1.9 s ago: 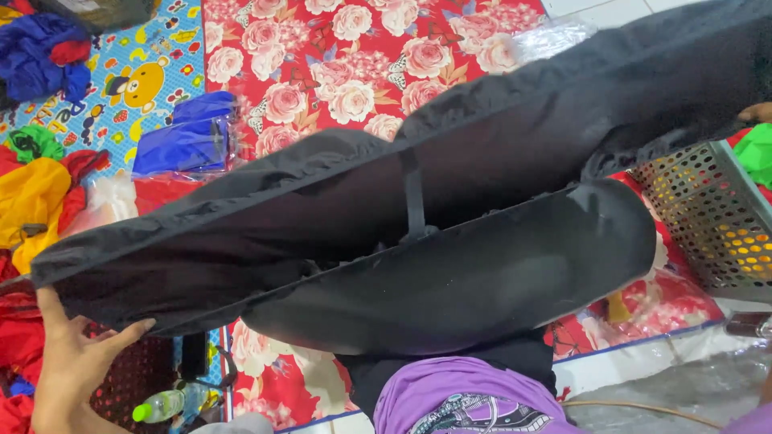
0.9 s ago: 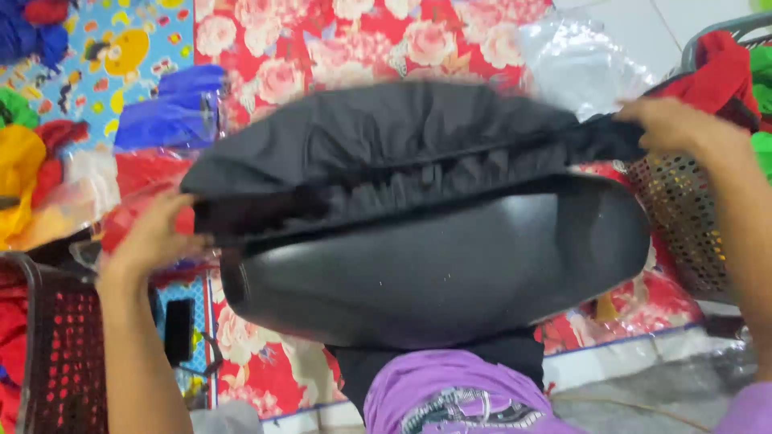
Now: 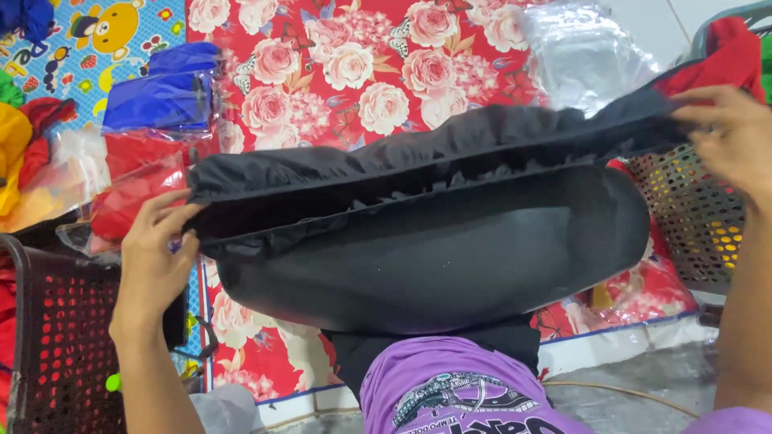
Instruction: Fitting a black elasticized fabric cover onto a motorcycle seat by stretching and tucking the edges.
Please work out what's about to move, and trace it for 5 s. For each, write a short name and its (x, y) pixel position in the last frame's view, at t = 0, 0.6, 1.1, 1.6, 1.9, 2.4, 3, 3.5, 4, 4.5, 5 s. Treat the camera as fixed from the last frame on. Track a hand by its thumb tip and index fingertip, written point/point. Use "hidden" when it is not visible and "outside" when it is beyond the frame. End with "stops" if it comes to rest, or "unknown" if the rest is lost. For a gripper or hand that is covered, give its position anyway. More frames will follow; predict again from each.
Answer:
black elasticized fabric seat cover: (428, 169) (434, 59) (428, 157) (436, 217) (427, 213) (431, 215) (413, 214) (417, 201) stops
left hand: (186, 231)/(200, 203) (198, 186)/(211, 153) (187, 215)/(195, 200) (211, 302)/(214, 302) (230, 309)/(233, 313) (229, 316)/(214, 316) (213, 299)/(207, 297) (212, 274)/(204, 272) (214, 269)/(203, 271) stops
right hand: (699, 120)/(675, 109) (645, 135)/(630, 113) (692, 151)/(664, 141) (678, 250)/(680, 249) (655, 277)/(647, 273) (439, 266)/(435, 264) (430, 268)/(425, 264) (422, 254)/(420, 252) (427, 252)/(424, 251) (440, 238)/(434, 241) (431, 241)/(429, 249)

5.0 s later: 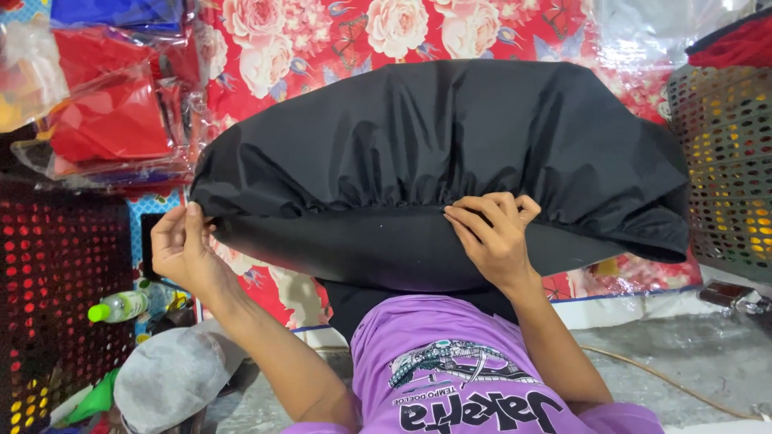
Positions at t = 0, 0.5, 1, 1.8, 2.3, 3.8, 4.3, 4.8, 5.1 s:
left hand: (191, 203)/(179, 207) (187, 208)/(180, 207) (194, 210)/(179, 207) (192, 207)/(180, 205) (242, 218)/(245, 216) (342, 221)/(338, 220) (460, 222)/(470, 215) (453, 212)/(469, 214) (459, 214)/(467, 214)
right hand: (454, 199)/(451, 208) (427, 213)/(428, 218) (311, 236)/(298, 219) (316, 237)/(299, 217) (315, 238)/(297, 217) (589, 238)/(605, 233) (636, 262)/(669, 248) (650, 259)/(664, 247) (694, 237)/(715, 238)

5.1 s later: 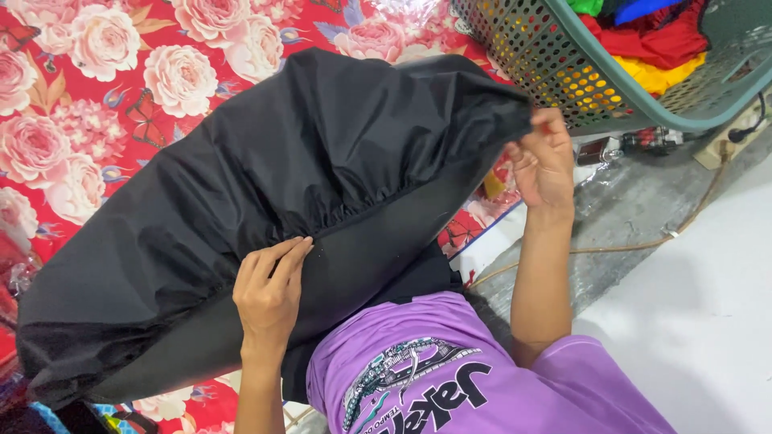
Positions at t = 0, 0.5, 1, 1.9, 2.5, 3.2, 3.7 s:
black elasticized fabric seat cover: (271, 187) (265, 182) (269, 179) (234, 206) (247, 193) stops
left hand: (304, 244)/(308, 241) (306, 242)/(309, 240) (305, 241)/(311, 237) (49, 414)/(39, 419) (64, 407)/(71, 406) (83, 432)/(94, 428) outside/(92, 433)
right hand: (521, 134)/(536, 125) (495, 148)/(502, 133) (497, 137)/(506, 133) (375, 210)/(373, 203) (268, 298)/(230, 244) (277, 269)/(261, 259) (266, 265)/(263, 268)

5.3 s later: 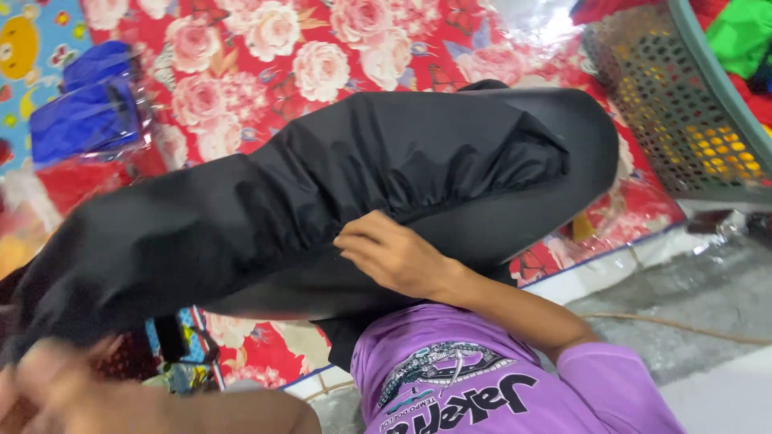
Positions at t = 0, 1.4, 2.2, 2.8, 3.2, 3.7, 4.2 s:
black elasticized fabric seat cover: (302, 193) (411, 153) (409, 156) (418, 156) (404, 148) (411, 149) (403, 149)
left hand: (33, 364)/(14, 377) (341, 239)/(347, 230) (347, 242)/(344, 233) (279, 160)/(280, 146) (275, 97)/(279, 104) (290, 83)/(285, 100) (284, 89)/(267, 100)
right hand: (344, 253)/(337, 242) (571, 158)/(586, 152) (561, 172)/(579, 169) (556, 175)/(565, 167) (562, 172)/(566, 163) (563, 178)/(569, 166) (558, 183)/(574, 152)

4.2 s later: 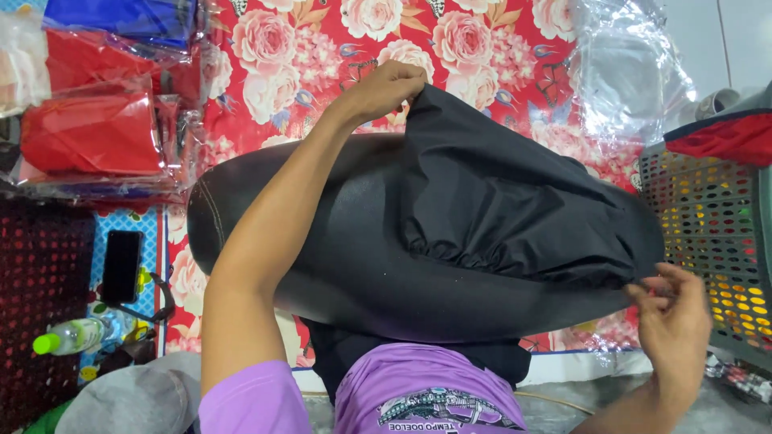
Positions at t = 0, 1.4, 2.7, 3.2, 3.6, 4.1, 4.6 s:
left hand: (417, 88)/(400, 93) (418, 88)/(401, 97) (421, 264)/(418, 249) (411, 264)/(420, 251) (421, 260)/(421, 249) (420, 260)/(420, 249) (415, 260)/(419, 250)
right hand: (632, 289)/(658, 268) (423, 248)/(426, 253) (433, 265)/(425, 254) (443, 266)/(444, 257) (450, 254)/(433, 251) (445, 259)/(434, 266) (433, 258)/(444, 267)

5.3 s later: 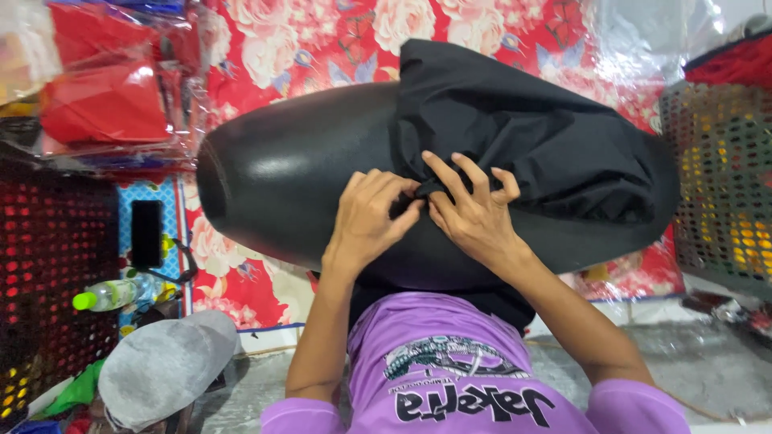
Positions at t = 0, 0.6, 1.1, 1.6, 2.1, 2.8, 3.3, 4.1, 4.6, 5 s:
black elasticized fabric seat cover: (507, 135) (509, 138) (510, 135) (510, 132) (517, 130) (519, 137) (511, 147) (504, 141) (475, 147) (477, 147)
left hand: (420, 199)/(414, 188) (416, 196)/(416, 186) (421, 202)/(417, 186) (417, 193)/(428, 191) (435, 195)/(450, 194) (435, 204)/(455, 191) (428, 191)/(444, 189) (410, 196)/(421, 194) (402, 198)/(409, 201) (400, 199)/(404, 207)
right hand: (429, 192)/(442, 202) (437, 198)/(446, 201) (429, 200)/(436, 208) (546, 208)/(556, 197) (606, 201)/(600, 197) (653, 211)/(664, 204) (632, 223)/(645, 220) (438, 21)/(445, 24) (389, 51)/(400, 47) (388, 36)/(411, 37)

